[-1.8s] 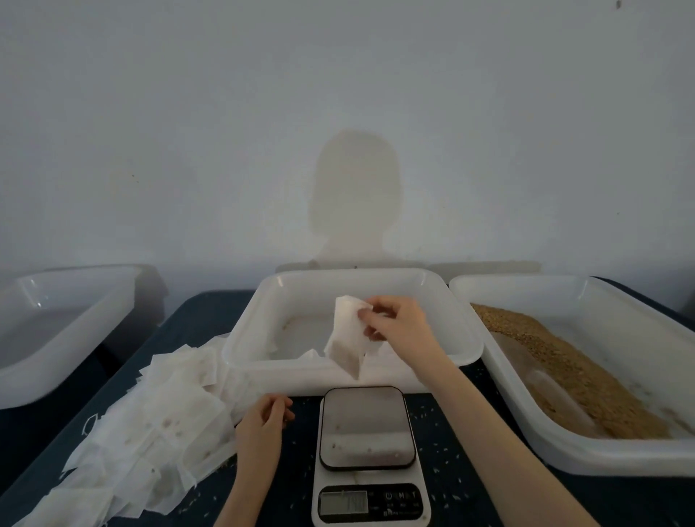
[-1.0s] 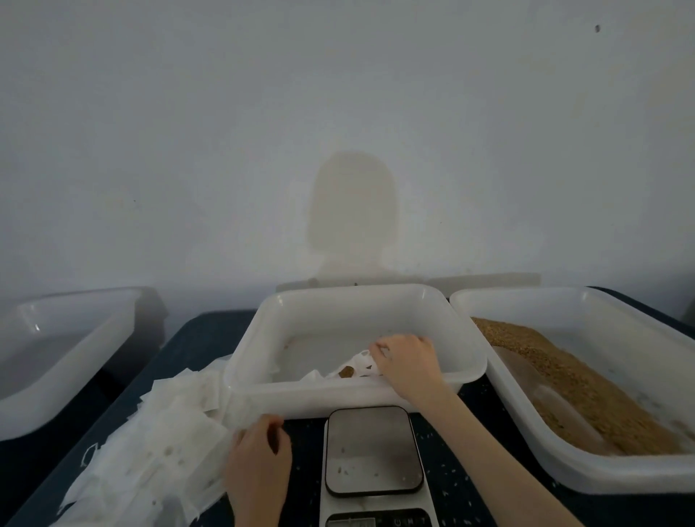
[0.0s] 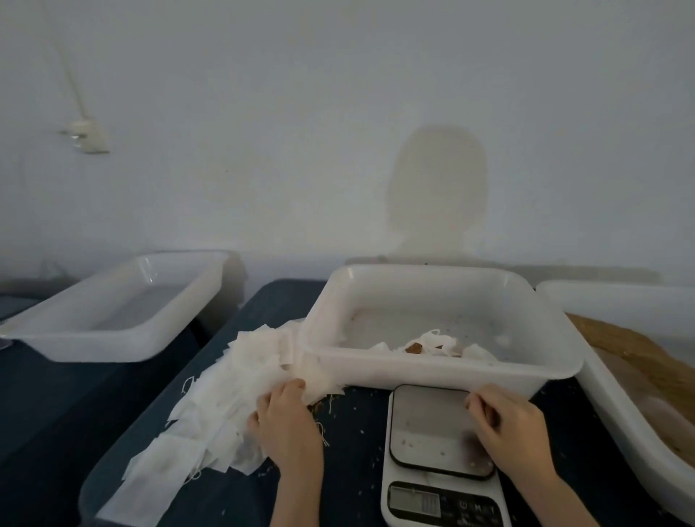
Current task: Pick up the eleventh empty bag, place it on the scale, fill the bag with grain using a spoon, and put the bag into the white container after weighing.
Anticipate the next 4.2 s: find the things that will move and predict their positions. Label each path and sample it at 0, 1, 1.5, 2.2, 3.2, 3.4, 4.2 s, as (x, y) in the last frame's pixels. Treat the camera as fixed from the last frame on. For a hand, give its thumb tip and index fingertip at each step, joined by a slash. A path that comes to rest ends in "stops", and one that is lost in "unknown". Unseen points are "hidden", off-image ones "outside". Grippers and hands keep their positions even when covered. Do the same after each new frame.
white drawstring bag: hidden (453, 374) (458, 383) (434, 380) (450, 409) (446, 411) (433, 413)
left hand: (291, 404)/(297, 383) (473, 388)/(476, 383) (454, 404)/(455, 371) (489, 425)/(494, 398) (463, 429)/(451, 395) (459, 431)/(444, 398) (436, 427)/(419, 419)
right hand: (472, 398)/(472, 412) (465, 385)/(460, 402) (470, 387)/(486, 396) (456, 409)/(453, 418) (460, 406)/(496, 431) (466, 420)/(495, 439) (645, 374)/outside

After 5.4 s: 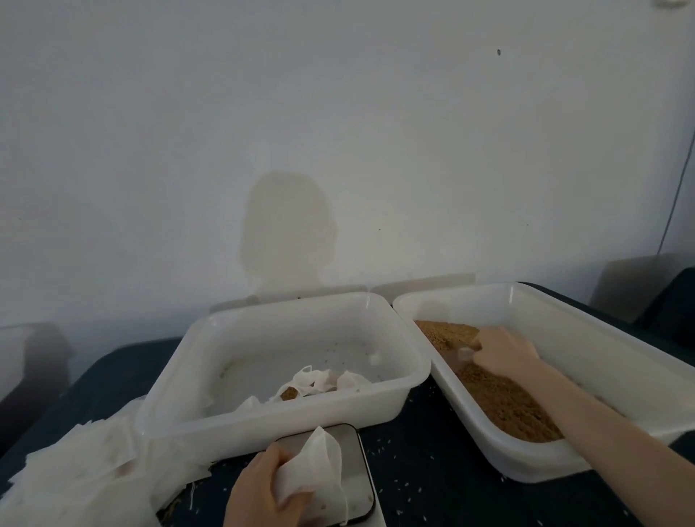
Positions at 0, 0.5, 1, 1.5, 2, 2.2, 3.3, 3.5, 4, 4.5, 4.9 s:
white drawstring bag: (312, 469) (309, 470) (309, 469) (300, 460) (283, 446) (284, 446) (289, 466) (284, 466) (300, 444) (320, 443) (326, 443)
clear plastic scoop: (460, 355) (464, 349) (464, 336) (441, 327) (383, 360) (361, 394) (345, 447) (343, 450) (344, 399) (356, 384) (360, 386)
left hand: (319, 462)/(295, 468) (307, 484)/(304, 462) (310, 489)/(294, 486) (309, 477)/(294, 467) (287, 471)/(280, 448) (293, 467)/(281, 447) (317, 483)/(299, 429) (309, 484)/(295, 431) (330, 458)/(311, 417) (347, 445)/(325, 409) (353, 443)/(329, 410)
right hand: (464, 350)/(487, 363) (476, 344)/(483, 347) (485, 335)/(488, 342) (461, 331)/(466, 325) (430, 369)/(415, 350) (419, 397)/(396, 372) (398, 435)/(373, 419) (394, 432)/(368, 414) (379, 344)/(337, 346) (398, 316)/(335, 330) (400, 315)/(337, 330)

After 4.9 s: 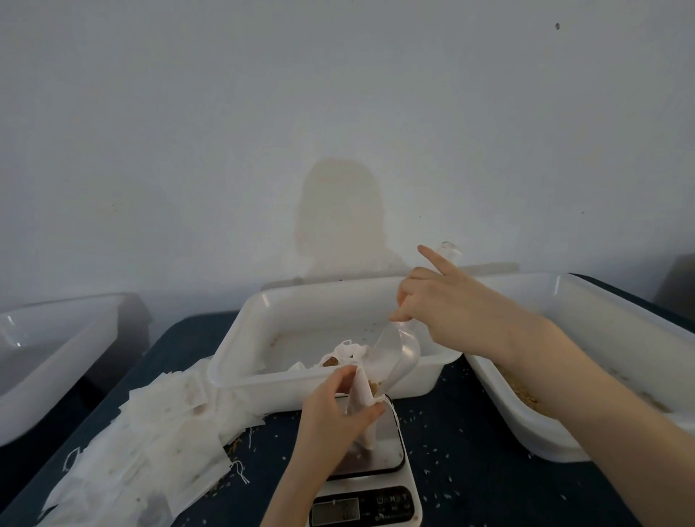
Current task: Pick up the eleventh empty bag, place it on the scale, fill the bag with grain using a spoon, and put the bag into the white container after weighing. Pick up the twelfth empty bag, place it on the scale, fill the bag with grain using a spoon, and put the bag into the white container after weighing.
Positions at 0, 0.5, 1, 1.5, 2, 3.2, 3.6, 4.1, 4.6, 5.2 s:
white drawstring bag: (364, 406) (363, 406) (364, 403) (357, 422) (345, 421) (335, 422) (335, 422) (337, 423) (307, 332) (305, 362)
clear plastic scoop: (395, 354) (397, 354) (430, 351) (503, 324) (515, 365) (521, 372) stops
left hand: (388, 407)/(368, 376) (384, 402)/(362, 368) (364, 385)/(365, 369) (338, 407)/(356, 409) (330, 428)/(342, 413) (251, 421)/(264, 413) (256, 419)/(264, 412) (327, 436)/(323, 417) (284, 317)/(289, 306) (298, 351)/(294, 368)
right hand: (435, 295)/(376, 306) (436, 306)/(386, 309) (467, 341)/(432, 333) (554, 336)/(524, 327) (526, 366)/(539, 370) (425, 397)/(420, 409) (422, 400)/(418, 413) stops

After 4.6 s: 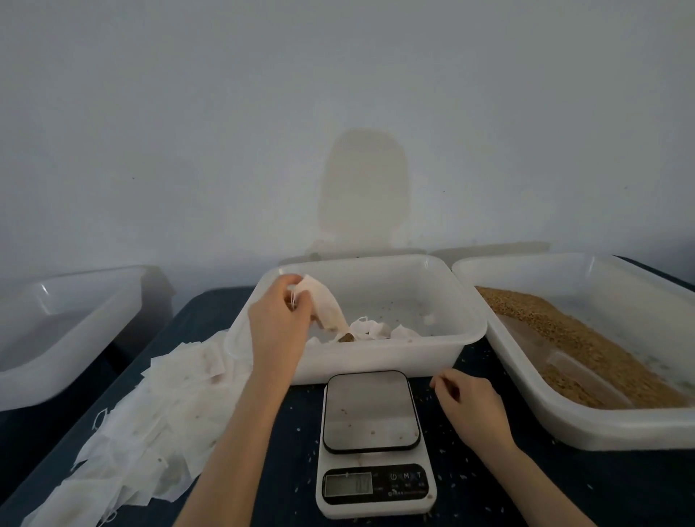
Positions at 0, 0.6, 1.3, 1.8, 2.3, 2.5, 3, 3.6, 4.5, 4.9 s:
white drawstring bag: (321, 306) (320, 337) stops
white drawstring bag: hidden hidden (222, 415) (243, 382) (362, 379) (372, 386) (380, 391) (369, 374) (398, 390) (417, 378)
left hand: (298, 290)/(304, 279) (313, 325)/(308, 342) (236, 432)/(238, 433) (237, 376)/(235, 379) (364, 364)/(365, 348) (375, 367)/(379, 354) (370, 363)/(374, 352) (397, 379)/(381, 333) (418, 404)/(406, 389) (424, 396)/(410, 394)
right hand: (435, 381)/(432, 396) (436, 380)/(432, 393) (434, 384)/(428, 393) (430, 390)/(422, 396) (358, 367)/(355, 372) (367, 362)/(374, 364) (370, 370)/(364, 384) (375, 376)/(374, 380) (407, 383)/(416, 406) (463, 340)/(457, 344)

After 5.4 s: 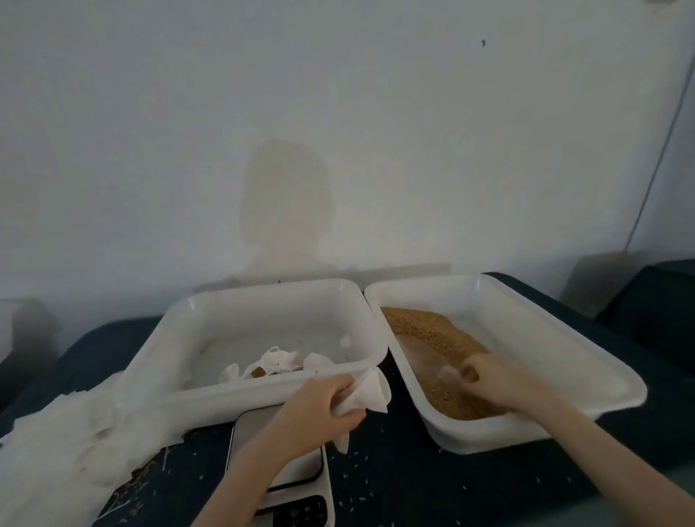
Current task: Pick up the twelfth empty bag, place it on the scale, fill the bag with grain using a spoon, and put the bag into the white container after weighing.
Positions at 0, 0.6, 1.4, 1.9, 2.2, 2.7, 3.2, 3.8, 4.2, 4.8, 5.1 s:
white drawstring bag: (363, 398) (369, 398) (357, 394) (293, 375) (258, 378) (253, 394) (250, 406) (270, 415) (272, 419) (281, 409) (281, 409)
clear plastic scoop: (432, 363) (423, 352) (423, 318) (388, 310) (333, 339) (315, 382) (300, 392) (298, 368) (296, 364) (290, 350) (298, 351)
left hand: (366, 411)/(357, 411) (370, 407)/(357, 413) (360, 405)/(354, 412) (296, 386)/(299, 375) (258, 394)/(259, 383) (264, 408)/(266, 376) (277, 419)/(269, 363) (299, 411)/(286, 397) (301, 410)/(285, 396) (301, 398)/(288, 389) (302, 399)/(286, 390)
right hand: (451, 379)/(459, 380) (443, 357)/(455, 360) (445, 335)/(442, 324) (423, 329)/(413, 313) (390, 349)/(375, 335) (381, 369)/(357, 362) (363, 373)/(338, 369) (325, 339)/(321, 327) (339, 325)/(320, 329) (338, 300)/(309, 322) (348, 301)/(318, 314)

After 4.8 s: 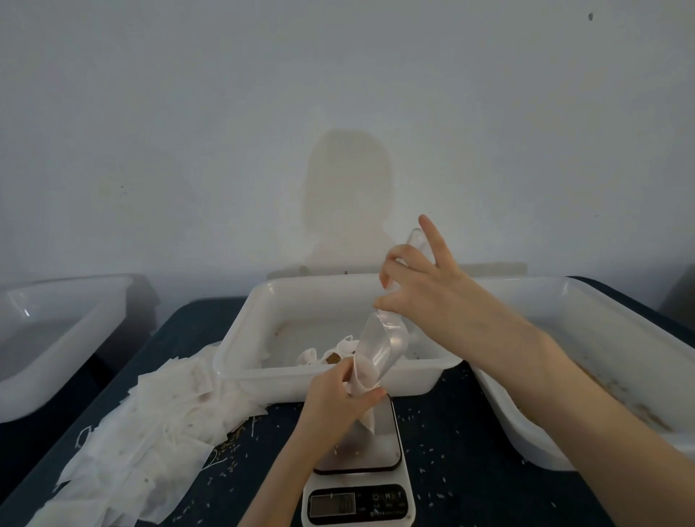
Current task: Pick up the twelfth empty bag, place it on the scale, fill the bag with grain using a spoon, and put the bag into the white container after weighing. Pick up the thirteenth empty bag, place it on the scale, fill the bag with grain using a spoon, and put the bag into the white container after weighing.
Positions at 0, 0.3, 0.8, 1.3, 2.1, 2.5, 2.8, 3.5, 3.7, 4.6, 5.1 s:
white drawstring bag: (364, 396) (363, 395) (358, 381) (362, 412) (344, 419) (344, 419) (344, 419) (344, 419) (344, 419) (323, 350) (317, 356)
clear plastic scoop: (382, 340) (387, 341) (419, 333) (495, 340) (507, 379) stops
left hand: (383, 387)/(369, 377) (384, 388)/(367, 378) (361, 364)/(362, 380) (348, 399)/(360, 390) (282, 395)/(297, 405) (283, 405)/(298, 412) (277, 404)/(294, 410) (279, 405)/(295, 413) stops
right hand: (432, 294)/(399, 314) (439, 296)/(407, 307) (472, 337)/(459, 318) (529, 365)/(522, 375) (409, 397)/(411, 407) (413, 396)/(412, 406) (416, 393)/(414, 404) (416, 394)/(413, 404) (402, 393)/(395, 391) (324, 322)/(320, 324) (326, 345)/(320, 350)

